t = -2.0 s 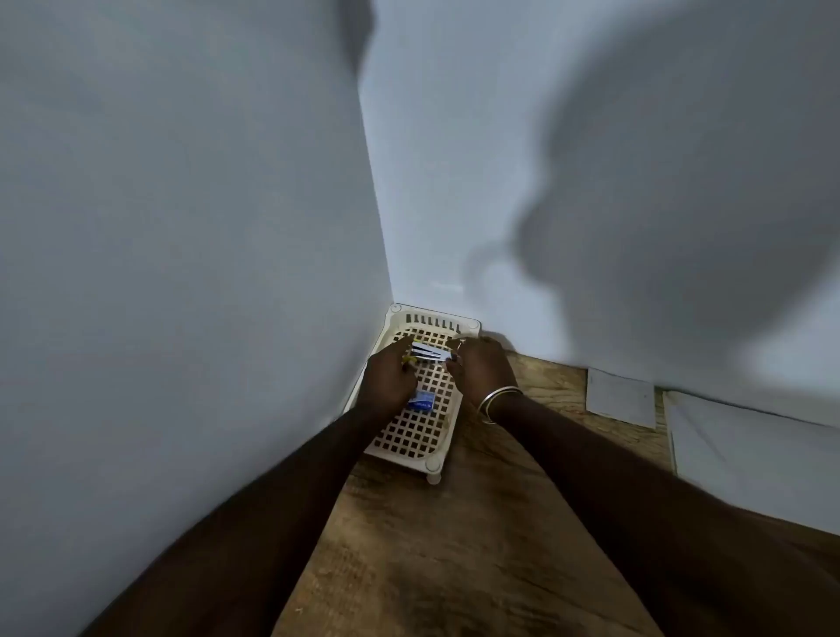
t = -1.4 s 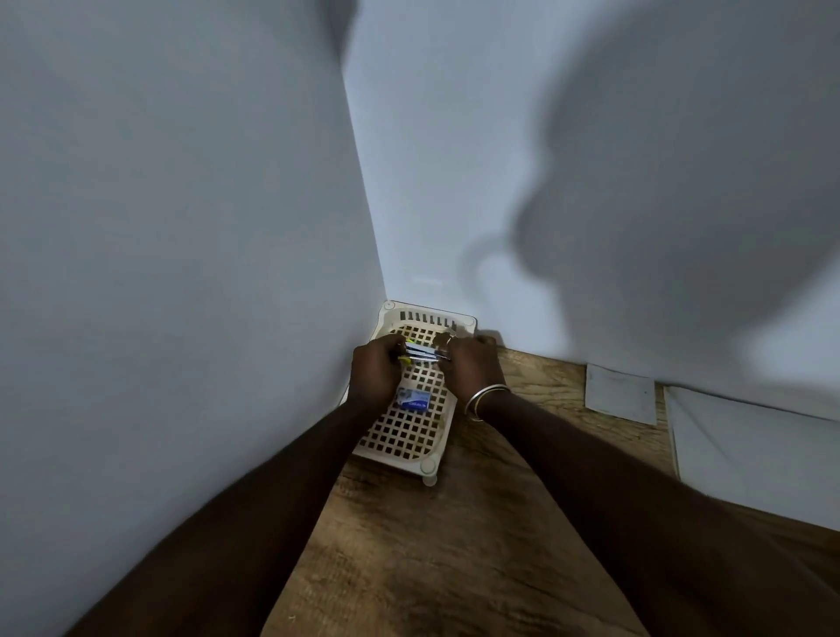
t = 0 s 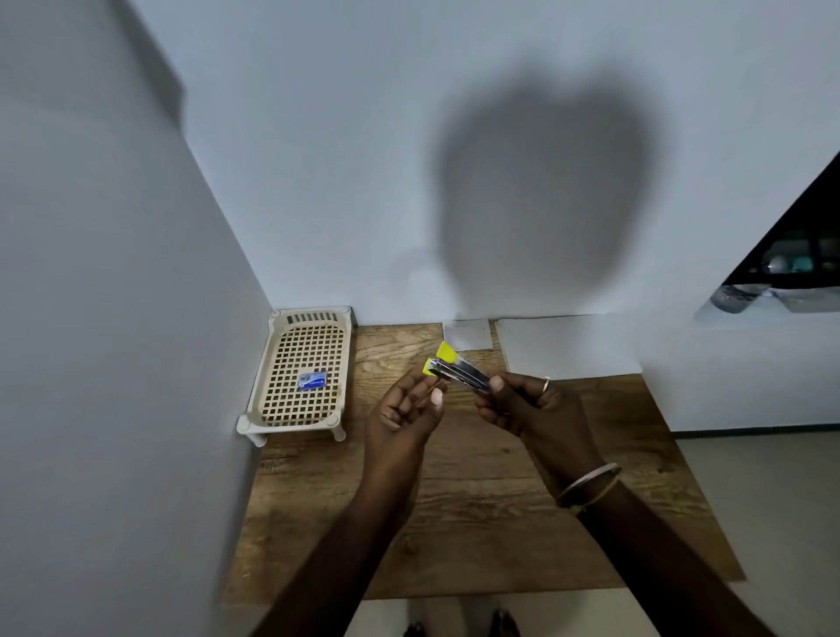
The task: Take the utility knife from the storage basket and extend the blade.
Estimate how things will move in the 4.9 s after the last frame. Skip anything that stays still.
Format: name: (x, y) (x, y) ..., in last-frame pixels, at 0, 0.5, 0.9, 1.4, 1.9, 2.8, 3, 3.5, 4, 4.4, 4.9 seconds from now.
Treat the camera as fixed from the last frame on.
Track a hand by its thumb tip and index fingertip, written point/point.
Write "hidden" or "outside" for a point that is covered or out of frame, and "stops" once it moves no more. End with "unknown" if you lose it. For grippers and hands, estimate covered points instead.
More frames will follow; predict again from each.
silver stapler with yellow tips: (459, 373) (447, 370) (458, 341) (487, 333) (454, 332) (463, 312) (467, 313) (472, 305) (495, 299) (490, 297) (486, 317)
left hand: (441, 396)/(428, 369) (444, 377)/(442, 361) (442, 337)/(436, 324) (445, 334)/(431, 314) (444, 328)/(435, 312) (423, 311)/(408, 297) (422, 313)/(407, 301) (438, 326)/(419, 308) (485, 357)/(460, 333) (446, 284)/(482, 287) (469, 300)/(487, 298)
right hand: (494, 383)/(485, 378) (461, 377)/(461, 366) (480, 325)/(484, 311) (513, 340)/(514, 328) (445, 310)/(415, 279) (522, 301)/(501, 269) (517, 311)/(504, 273) (497, 318)/(479, 312) (505, 291)/(478, 287) (496, 285)/(459, 291) (503, 314)/(479, 316)

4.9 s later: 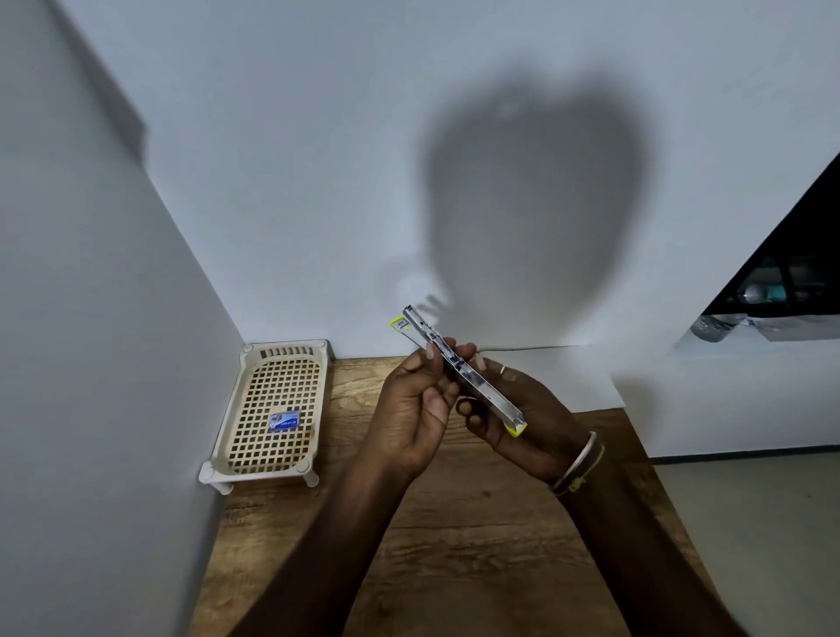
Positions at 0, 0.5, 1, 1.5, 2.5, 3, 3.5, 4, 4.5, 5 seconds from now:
silver stapler with yellow tips: (458, 366) (446, 366) (443, 382) (435, 392) (461, 402) (433, 378) (419, 367) (443, 359) (475, 440) (481, 496)
left hand: (441, 349)/(459, 347) (445, 355)/(454, 349) (433, 365)/(442, 357) (427, 403)/(433, 370) (446, 418)/(455, 379) (425, 377)/(441, 356) (404, 355)/(411, 347) (413, 362)/(408, 357) (441, 448)/(431, 419) (448, 510)/(440, 489)
right hand: (476, 364)/(452, 364) (429, 329)/(406, 310) (418, 335)/(401, 326) (421, 356)/(419, 359) (462, 367)/(453, 370) (457, 345)/(414, 322) (439, 356)/(439, 331) (477, 370)/(480, 368) (507, 456)/(516, 445) (511, 504)/(508, 491)

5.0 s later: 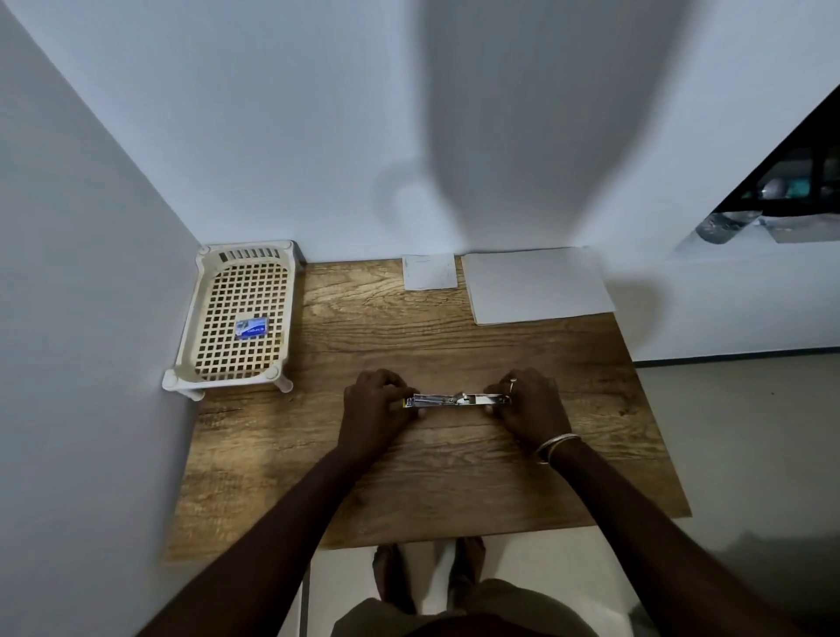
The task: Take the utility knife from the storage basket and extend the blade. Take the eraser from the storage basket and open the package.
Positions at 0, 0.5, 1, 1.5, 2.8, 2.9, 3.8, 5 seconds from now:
small blue staple box: (251, 327) (251, 327) (251, 327) (251, 327) (250, 321) (254, 315) (390, 322) (397, 312)
left hand: (425, 413)/(417, 394) (424, 414)/(417, 393) (423, 418)/(415, 387) (337, 353)/(326, 329) (236, 333)/(230, 309) (243, 328)/(230, 302) (382, 337)/(364, 308) (385, 331)/(364, 290)
right hand: (488, 407)/(486, 394) (488, 412)/(487, 401) (487, 417)/(487, 399) (411, 339)/(420, 317) (267, 325)/(264, 304) (272, 323)/(270, 294) (409, 337)/(425, 296) (440, 330)/(437, 311)

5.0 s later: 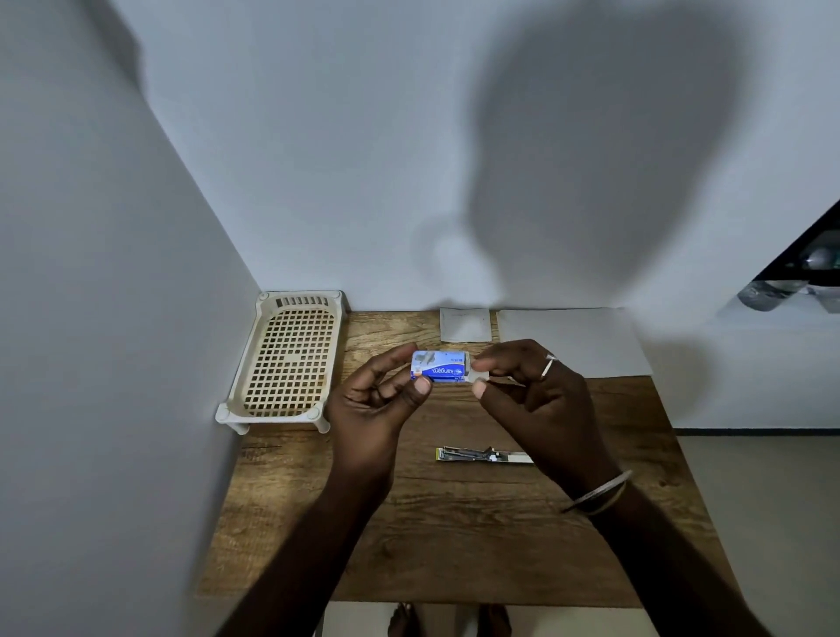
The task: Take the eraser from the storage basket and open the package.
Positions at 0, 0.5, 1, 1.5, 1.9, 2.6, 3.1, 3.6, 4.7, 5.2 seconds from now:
small blue staple box: (440, 366) (440, 374) (438, 383) (432, 387) (429, 387) (428, 388) (429, 392) (431, 394) (422, 390) (422, 405)
strip of metal staples: hidden hidden hidden hidden hidden (462, 393) (458, 394) (459, 396) (465, 396) (482, 412)
left hand: (427, 383)/(411, 345) (426, 391)/(411, 354) (427, 398)/(410, 359) (423, 400)/(410, 361) (417, 403)/(403, 366) (416, 402)/(402, 368) (418, 407)/(405, 374) (417, 408)/(406, 375) (409, 405)/(399, 373) (411, 421)/(398, 386)
right hand: (478, 386)/(476, 368) (472, 392)/(478, 389) (472, 392)/(469, 380) (459, 408)/(462, 387) (469, 395)/(463, 383) (459, 403)/(462, 390) (464, 403)/(462, 400) (464, 407)/(463, 401) (478, 410)/(479, 399) (487, 422)/(494, 419)

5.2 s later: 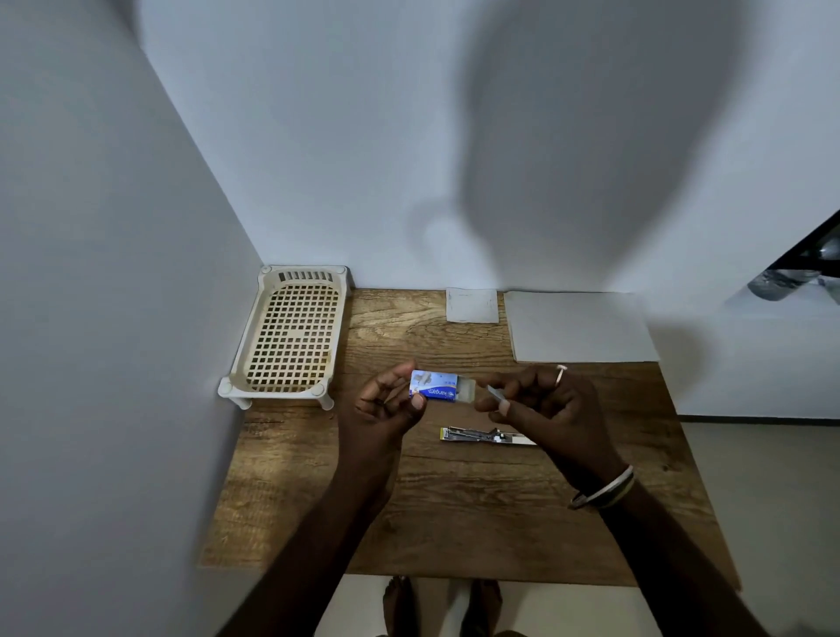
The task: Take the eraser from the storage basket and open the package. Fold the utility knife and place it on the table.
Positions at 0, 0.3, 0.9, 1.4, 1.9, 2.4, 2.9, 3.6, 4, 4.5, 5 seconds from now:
silver stapler with yellow tips: (493, 436) (493, 436) (493, 436) (493, 436) (493, 436) (494, 439) (484, 432) (476, 433) (476, 434) (476, 433) (482, 372)
small blue staple box: (434, 385) (441, 443) (442, 496) stops
strip of metal staples: (495, 394) (491, 447) (472, 506) (469, 503) (481, 453) (482, 436) (482, 425) (468, 431) (467, 432) (468, 433) (472, 368)
left hand: (422, 401)/(409, 365) (432, 455)/(422, 425) (434, 507)/(429, 476) (434, 513)/(423, 471) (478, 462)/(484, 437) (480, 443)/(482, 427) (473, 437)/(468, 403) (463, 439)/(464, 424) (465, 438)/(467, 424) (465, 438)/(464, 426) (463, 367)/(455, 344)
right hand: (500, 404)/(507, 401) (491, 457)/(499, 456) (480, 515)/(480, 515) (479, 515)/(479, 510) (485, 464)/(498, 455) (486, 448)/(487, 432) (486, 433)/(488, 423) (477, 434)/(477, 432) (474, 429)/(472, 427) (473, 436)/(474, 431) (476, 377)/(473, 369)

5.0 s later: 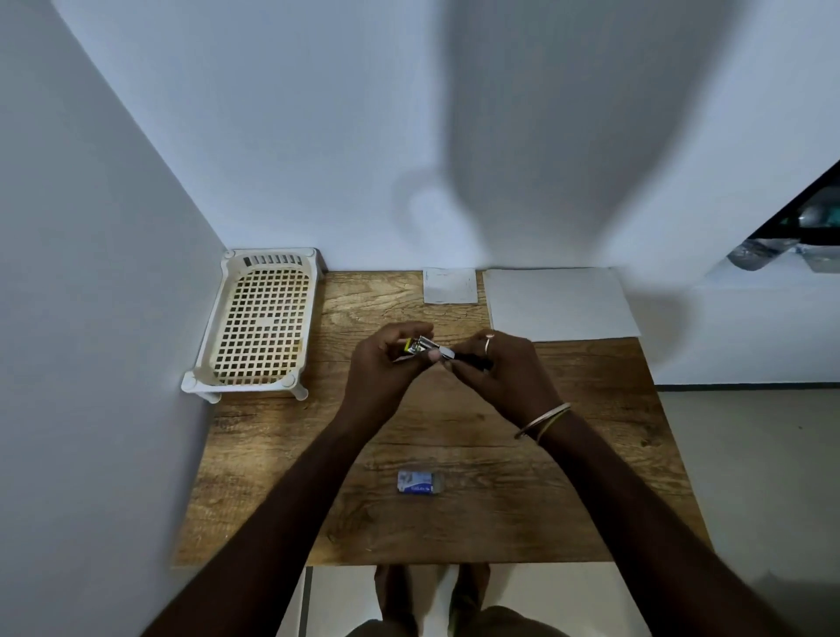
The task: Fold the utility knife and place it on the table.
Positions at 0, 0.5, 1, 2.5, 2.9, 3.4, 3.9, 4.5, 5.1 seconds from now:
silver stapler with yellow tips: (455, 356) (446, 308) (438, 308) (442, 318) (439, 309) (444, 345) (420, 312) (422, 311) (404, 311)
strip of metal staples: (446, 352) (431, 300) (424, 298) (430, 311) (425, 303) hidden hidden hidden hidden
left hand: (436, 352)/(428, 327) (414, 292)/(414, 285) (410, 291)/(410, 285) (420, 311)/(420, 303) (414, 301)/(414, 294) (425, 339)/(435, 336) (399, 321)/(387, 311) (393, 317)/(395, 310) (389, 309)/(389, 296)
right hand: (450, 362)/(447, 353) (448, 311)/(452, 303) (443, 311)/(442, 302) (440, 303)/(436, 286) (443, 300)/(425, 279) (447, 332)/(433, 323) (427, 295)/(402, 286) (425, 312)/(412, 294) (418, 302)/(442, 310)

